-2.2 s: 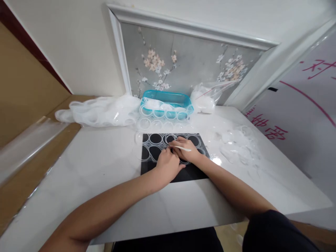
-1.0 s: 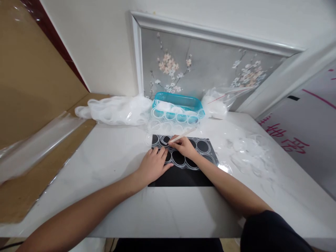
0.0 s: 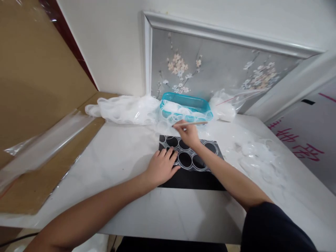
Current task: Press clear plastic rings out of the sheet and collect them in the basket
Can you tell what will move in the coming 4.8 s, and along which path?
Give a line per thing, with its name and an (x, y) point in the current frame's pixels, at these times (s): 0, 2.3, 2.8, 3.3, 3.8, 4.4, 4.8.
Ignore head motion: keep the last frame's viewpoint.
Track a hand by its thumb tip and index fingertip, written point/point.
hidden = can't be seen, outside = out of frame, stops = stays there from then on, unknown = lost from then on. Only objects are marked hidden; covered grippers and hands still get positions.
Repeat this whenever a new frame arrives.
white-handled craft knife: (190, 124) (204, 108) (237, 121) (299, 126) (324, 135) (316, 136) (281, 130)
bunch of clear plastic rings: hidden hidden (216, 147) (252, 154) (258, 160) (257, 160) (232, 146)
left hand: (179, 166)/(176, 152) (177, 167)/(165, 153) (197, 128)/(200, 123) (224, 135)/(221, 130) (212, 139)/(220, 143) (204, 140)/(213, 140) (232, 152)/(225, 151)
right hand: (177, 124)/(175, 128) (191, 110)/(192, 110) (226, 117)/(221, 116) (268, 119)/(253, 122) (275, 124)/(266, 132) (276, 125)/(264, 131) (258, 121)/(246, 127)

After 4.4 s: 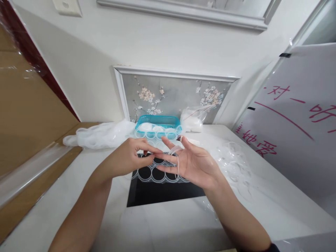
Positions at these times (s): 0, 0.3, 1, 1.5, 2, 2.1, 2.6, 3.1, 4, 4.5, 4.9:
white-handled craft knife: (190, 141) (185, 139) (184, 140) (180, 142) (180, 139) (179, 139) (162, 163) stops
bunch of clear plastic rings: (176, 162) (173, 155) (172, 152) (168, 152) (165, 150) (151, 149) (148, 146) (164, 150) (160, 162) (167, 160) (168, 161)
left hand: (153, 154)/(161, 153) (177, 160)/(175, 160) (149, 138)/(149, 141) (162, 154)/(164, 153) (163, 153)/(157, 159) (155, 146)/(151, 150) (153, 146)/(147, 153) (163, 169)/(154, 174) (169, 163)/(158, 173) (166, 184)/(158, 185) (170, 174)/(150, 181)
right hand: (182, 137)/(179, 141) (179, 135)/(178, 140) (176, 136)/(174, 140) (177, 140)/(174, 143) (172, 142)/(171, 144) (170, 148)/(171, 150) (160, 156)/(162, 161) (164, 147)/(159, 137) (158, 170)/(152, 148) (168, 165)/(159, 151) (165, 165)/(157, 166)

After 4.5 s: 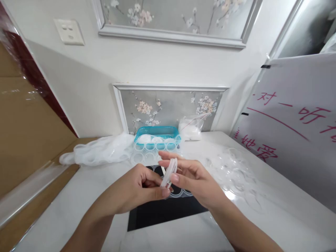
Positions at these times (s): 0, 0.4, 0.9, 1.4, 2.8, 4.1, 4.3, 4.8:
bunch of clear plastic rings: (170, 174) (171, 174) (175, 178) (176, 177) (183, 173) (177, 165) stops
left hand: (170, 200)/(161, 202) (173, 188)/(153, 198) (175, 176)/(161, 197) (173, 178)/(147, 202) (181, 194)/(180, 209) (163, 164)/(150, 168) (164, 164)/(155, 163) (161, 163)/(155, 163)
right hand: (170, 179)/(161, 164) (168, 179)/(160, 181) (180, 170)/(171, 172) (191, 147)/(164, 160) (213, 141)/(168, 151) (240, 141)/(170, 147) (244, 146)/(171, 146) (244, 139)/(175, 148)

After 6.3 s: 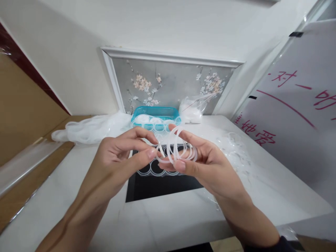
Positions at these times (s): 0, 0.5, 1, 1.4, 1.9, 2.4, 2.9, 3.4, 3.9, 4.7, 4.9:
bunch of clear plastic rings: (175, 147) (177, 146) (174, 152) (172, 155) (169, 157) (168, 158) (169, 158) (171, 154) stops
left hand: (156, 148)/(163, 157) (154, 153)/(162, 160) (151, 137)/(165, 157) (167, 160)/(170, 168) (164, 160)/(163, 168) (161, 162)/(153, 167) (160, 153)/(157, 165) (160, 155)/(155, 166) (162, 158)/(161, 166) (160, 156)/(158, 163) (159, 156)/(158, 163)
right hand: (176, 165)/(164, 136) (174, 160)/(170, 128) (172, 172)/(166, 135) (168, 176)/(159, 143) (166, 174)/(160, 152) (172, 169)/(164, 150) (175, 163)/(167, 147) (179, 155)/(170, 142) (182, 152)/(172, 141) (183, 153)/(174, 142) (183, 154)/(173, 143)

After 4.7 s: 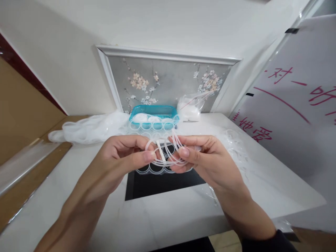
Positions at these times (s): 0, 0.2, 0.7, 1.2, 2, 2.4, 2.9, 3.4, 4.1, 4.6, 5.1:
bunch of clear plastic rings: (169, 150) (168, 151) (169, 150) (176, 149) (173, 147) (175, 146) (180, 145) (180, 145) (180, 143) (181, 143) (189, 141)
left hand: (156, 153)/(155, 160) (155, 153)/(154, 161) (156, 145)/(154, 151) (154, 147)/(143, 128) (155, 153)/(157, 158) (155, 152)/(155, 157) (152, 153)/(154, 157) (158, 158)/(166, 152) (160, 155)/(162, 160) (156, 154)/(159, 161) (151, 153)/(155, 159)
right hand: (179, 150)/(170, 140) (179, 151)/(169, 140) (172, 173)/(163, 141) (169, 164)/(163, 137) (165, 163)/(163, 138) (170, 158)/(166, 135) (177, 153)/(173, 133) (173, 155)/(170, 133) (174, 156)/(171, 126) (176, 150)/(173, 126) (180, 146)/(179, 128)

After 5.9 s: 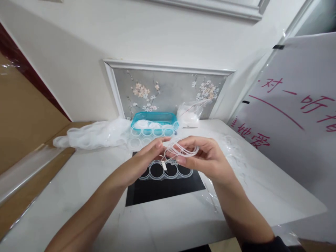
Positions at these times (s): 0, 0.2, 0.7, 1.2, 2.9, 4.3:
bunch of clear plastic rings: (180, 149) (178, 150) (171, 152) (165, 146) (159, 161) (173, 117)
right hand: (177, 161)/(174, 150) (188, 149)/(177, 145) (173, 155)/(169, 145) (183, 137)/(182, 132) (156, 174)/(158, 175) (169, 119)/(172, 113)

